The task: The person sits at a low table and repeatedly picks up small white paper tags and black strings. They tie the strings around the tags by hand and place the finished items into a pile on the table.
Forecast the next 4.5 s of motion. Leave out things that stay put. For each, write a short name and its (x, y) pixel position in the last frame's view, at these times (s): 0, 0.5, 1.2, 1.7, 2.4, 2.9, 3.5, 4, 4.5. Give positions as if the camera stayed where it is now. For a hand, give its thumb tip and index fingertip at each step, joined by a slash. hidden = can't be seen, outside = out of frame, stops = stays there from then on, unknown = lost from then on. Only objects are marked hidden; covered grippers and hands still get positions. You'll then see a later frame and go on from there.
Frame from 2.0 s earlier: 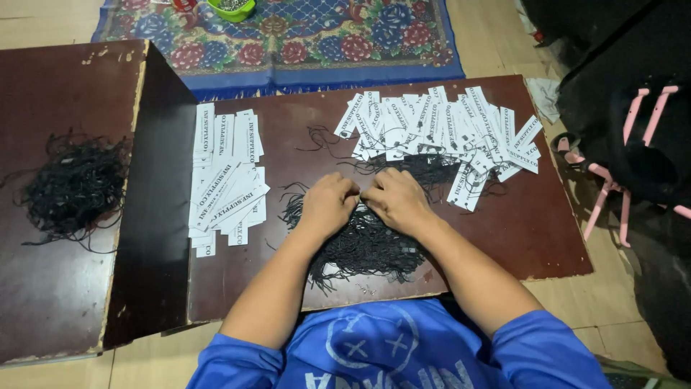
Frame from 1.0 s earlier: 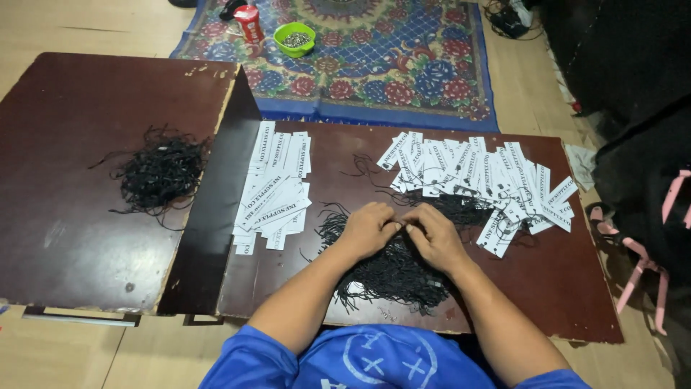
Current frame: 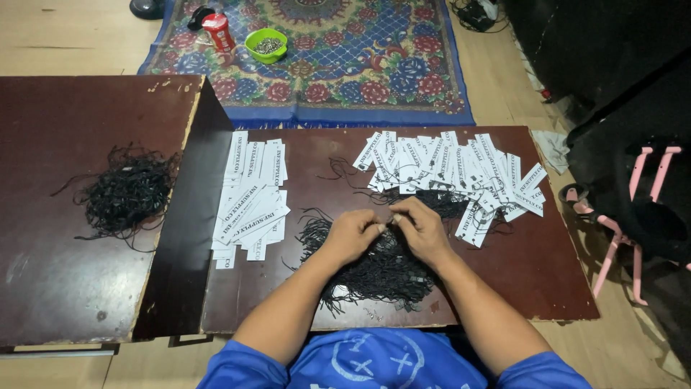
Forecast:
black string: (388, 223) (382, 221) (391, 222) (382, 221) (380, 224) (395, 209) (387, 215) (379, 222) (379, 222)
left hand: (382, 229)/(382, 224) (390, 236)/(392, 211) (393, 235)/(391, 215) (381, 213)/(377, 218) (378, 215)/(375, 218) (375, 219)/(376, 220) (338, 197)/(338, 197) (376, 223)/(379, 203) (379, 220)/(383, 199)
right hand: (399, 214)/(390, 208) (390, 220)/(387, 217) (396, 215)/(399, 204) (386, 226)/(382, 209) (385, 235)/(381, 218) (418, 199)/(414, 206) (442, 193)/(434, 205) (377, 229)/(375, 219) (383, 226)/(381, 227)

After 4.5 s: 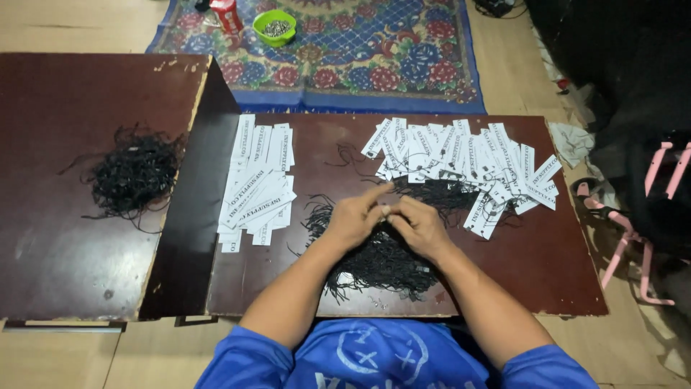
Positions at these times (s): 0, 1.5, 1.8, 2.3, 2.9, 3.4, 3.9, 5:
white paper tag: (267, 209) (296, 162) (358, 194) (380, 218) (375, 232) (384, 230) (420, 189) (443, 173)
black string: (388, 212) (385, 212) (389, 207) (394, 205) (390, 211) (385, 209) (381, 201) (394, 194)
left hand: (388, 209)/(392, 188) (287, 166)/(285, 167) (359, 196)/(356, 180) (387, 213)/(390, 195) (387, 208)/(388, 207) (377, 202)/(380, 205) (350, 181)/(349, 183) (362, 188)/(359, 195)
right hand: (391, 216)/(389, 217) (395, 211)/(394, 213) (397, 204)/(395, 208) (397, 202)/(397, 207) (391, 214)/(394, 216) (392, 215)/(388, 210) (410, 202)/(404, 207) (424, 190)/(426, 188)

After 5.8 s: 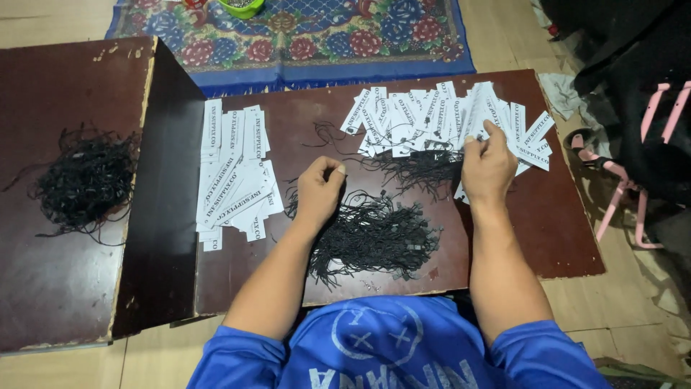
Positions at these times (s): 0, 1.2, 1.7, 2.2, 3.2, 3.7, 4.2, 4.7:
black string: hidden (368, 189) (373, 192) (384, 181) (381, 175) (376, 188) (373, 190) (373, 193)
left hand: (341, 170)/(343, 171) (354, 178)/(352, 181) (372, 191)/(370, 195) (362, 188)/(359, 187) (358, 177)/(356, 182) (360, 184)/(363, 178) (367, 191)/(374, 177) (372, 196)/(375, 177)
right hand: (472, 141)/(486, 124) (382, 189)/(379, 182) (374, 195)/(369, 188) (406, 170)/(403, 170) (417, 168)/(403, 168) (393, 182)/(385, 173) (376, 191)/(374, 181) (375, 195)/(376, 195)

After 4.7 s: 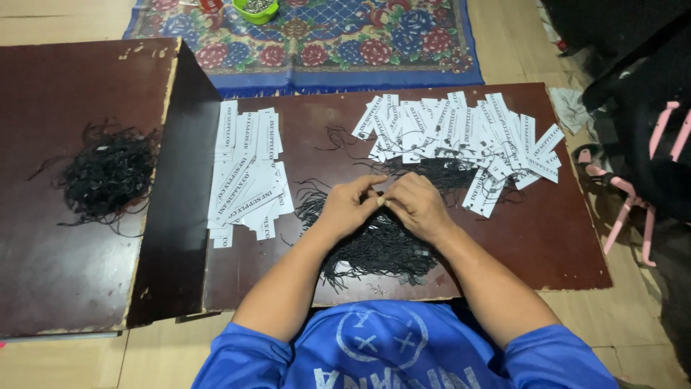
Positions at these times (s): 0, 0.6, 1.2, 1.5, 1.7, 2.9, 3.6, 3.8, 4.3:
white paper tag: hidden hidden hidden (266, 138) (249, 145) (311, 167) (364, 194) (373, 199) (378, 210)
left hand: (381, 200)/(385, 182) (256, 164)/(225, 158) (244, 158)/(240, 161) (261, 154)/(262, 157) (245, 157)/(243, 155) (314, 168)/(313, 152) (364, 195)/(372, 170) (372, 196)/(379, 174) (384, 194)/(391, 181)

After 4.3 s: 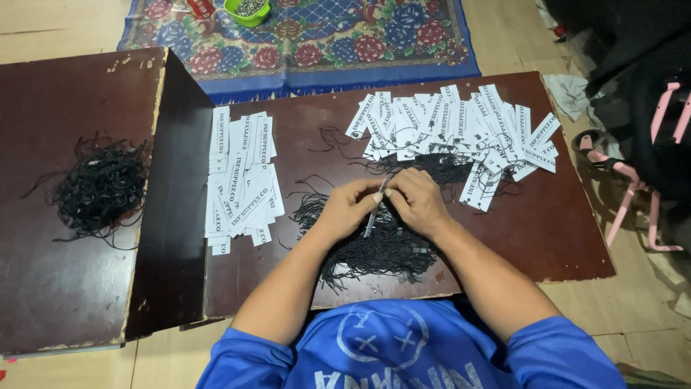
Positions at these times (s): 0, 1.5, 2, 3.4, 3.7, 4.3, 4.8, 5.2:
left hand: (379, 193)/(386, 180) (380, 197)/(385, 185) (384, 211)/(385, 189) (379, 195)/(376, 197) (383, 197)/(376, 200) (375, 191)/(375, 200) (372, 189)/(373, 196) (376, 194)/(379, 196)
right hand: (386, 189)/(388, 193) (393, 182)/(394, 185) (399, 178)/(400, 178) (382, 196)/(385, 203) (384, 196)/(388, 203) (381, 195)/(377, 194) (379, 195)/(379, 188) (382, 191)/(380, 195)

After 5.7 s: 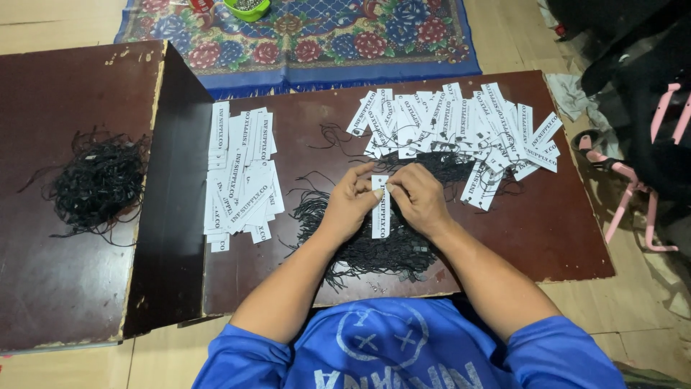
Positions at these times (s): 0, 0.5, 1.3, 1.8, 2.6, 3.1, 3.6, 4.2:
black string: (387, 189) (388, 184) (382, 188) (371, 197) (379, 191) (386, 191) stops
left hand: (378, 192)/(372, 167) (384, 197)/(385, 172) (376, 192)/(370, 182) (364, 186)/(356, 179) (374, 184)/(369, 172) (389, 193)/(386, 179) (388, 192)/(389, 178) (390, 197)/(391, 182)
right hand: (389, 182)/(387, 184) (390, 182)/(389, 183) (387, 185)/(388, 186) (376, 206)/(375, 208) (385, 191)/(383, 194) (385, 190)/(385, 192) (389, 184)/(388, 187) (392, 181)/(391, 185)

